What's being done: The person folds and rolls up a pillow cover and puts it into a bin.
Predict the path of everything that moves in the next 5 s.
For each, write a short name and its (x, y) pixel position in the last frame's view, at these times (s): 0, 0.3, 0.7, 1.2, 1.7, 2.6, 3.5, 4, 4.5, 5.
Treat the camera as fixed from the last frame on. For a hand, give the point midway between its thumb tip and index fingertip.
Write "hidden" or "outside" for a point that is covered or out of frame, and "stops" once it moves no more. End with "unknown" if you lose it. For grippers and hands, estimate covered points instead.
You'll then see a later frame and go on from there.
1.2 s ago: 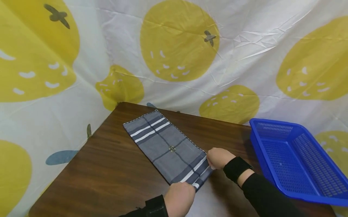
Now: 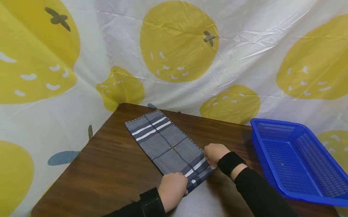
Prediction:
gray plaid pillow cover: (168, 146) (168, 146) (171, 145) (175, 146) (178, 147) stops
left hand: (182, 184) (182, 185) (182, 184) (182, 185) (181, 186) (180, 174) (181, 179) (181, 180) (181, 178) (180, 177)
right hand: (208, 160) (208, 161) (210, 167) (211, 167) (211, 170) (211, 170) (210, 172) (209, 167) (209, 164) (209, 163)

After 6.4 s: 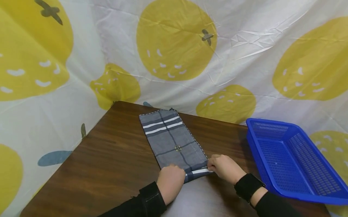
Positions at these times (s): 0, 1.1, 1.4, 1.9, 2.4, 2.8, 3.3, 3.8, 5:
gray plaid pillow cover: (174, 145) (173, 144) (173, 144) (173, 144) (172, 145) (172, 144) (172, 144) (173, 144) (193, 147)
left hand: (177, 173) (176, 177) (175, 175) (174, 173) (173, 170) (172, 169) (175, 172) (175, 172) (173, 164)
right hand: (204, 164) (203, 162) (203, 159) (202, 159) (202, 159) (202, 159) (201, 159) (200, 161) (204, 182)

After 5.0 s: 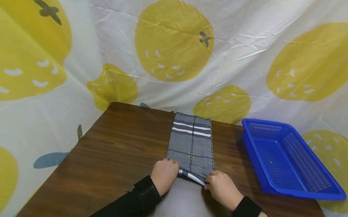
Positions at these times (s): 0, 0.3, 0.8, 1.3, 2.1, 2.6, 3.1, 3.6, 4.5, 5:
right hand: (202, 181) (204, 178) (203, 175) (203, 172) (202, 171) (203, 171) (202, 171) (202, 176) (202, 170) (202, 168)

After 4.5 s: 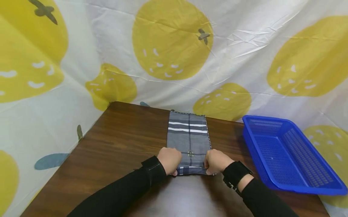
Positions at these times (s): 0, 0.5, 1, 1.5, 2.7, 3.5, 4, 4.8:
left hand: (173, 165) (174, 165) (173, 164) (172, 159) (171, 160) (171, 159) (170, 160) (175, 156)

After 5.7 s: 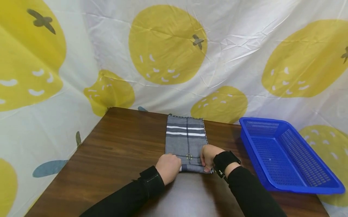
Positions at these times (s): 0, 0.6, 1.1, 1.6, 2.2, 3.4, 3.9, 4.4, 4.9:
left hand: (173, 162) (171, 160) (170, 159) (170, 159) (171, 158) (171, 158) (175, 160) (174, 157) (172, 153)

